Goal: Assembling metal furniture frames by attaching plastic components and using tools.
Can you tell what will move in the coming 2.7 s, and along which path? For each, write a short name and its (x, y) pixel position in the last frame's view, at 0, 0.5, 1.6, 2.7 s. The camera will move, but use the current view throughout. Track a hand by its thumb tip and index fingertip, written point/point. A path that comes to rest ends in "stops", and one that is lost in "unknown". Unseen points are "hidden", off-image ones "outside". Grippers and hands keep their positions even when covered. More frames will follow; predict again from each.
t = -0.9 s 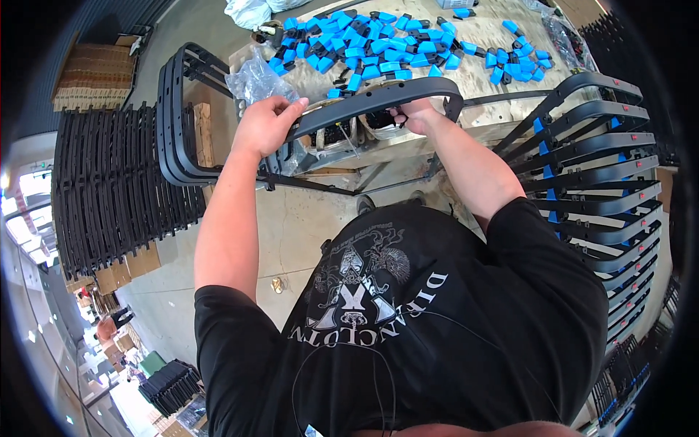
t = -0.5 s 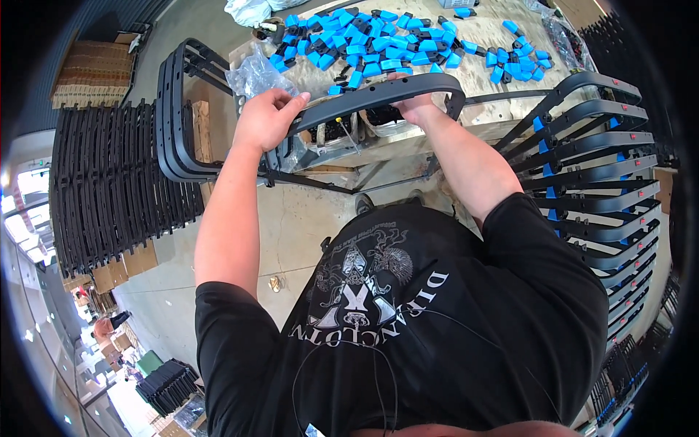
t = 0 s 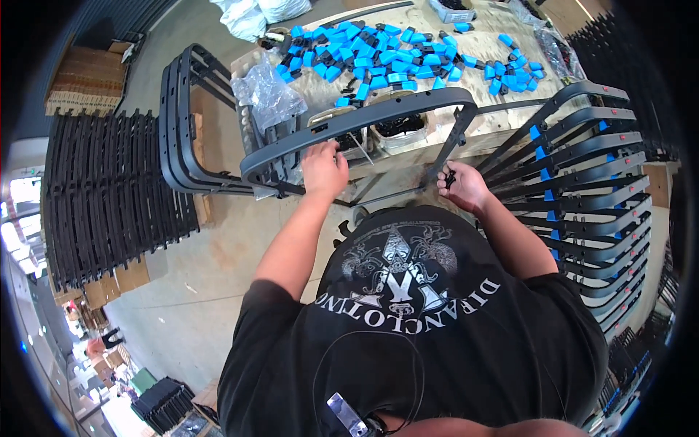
handful of small black plastic clips: (449, 179) (486, 229) hidden (449, 180)
left hand: (341, 158)/(334, 144) (356, 137)/(346, 130) (332, 136)/(332, 123) (427, 172)/(423, 153)
right hand: (448, 161)/(448, 171) (490, 213)/(486, 224) (464, 222)/(464, 229) (445, 161)/(444, 173)

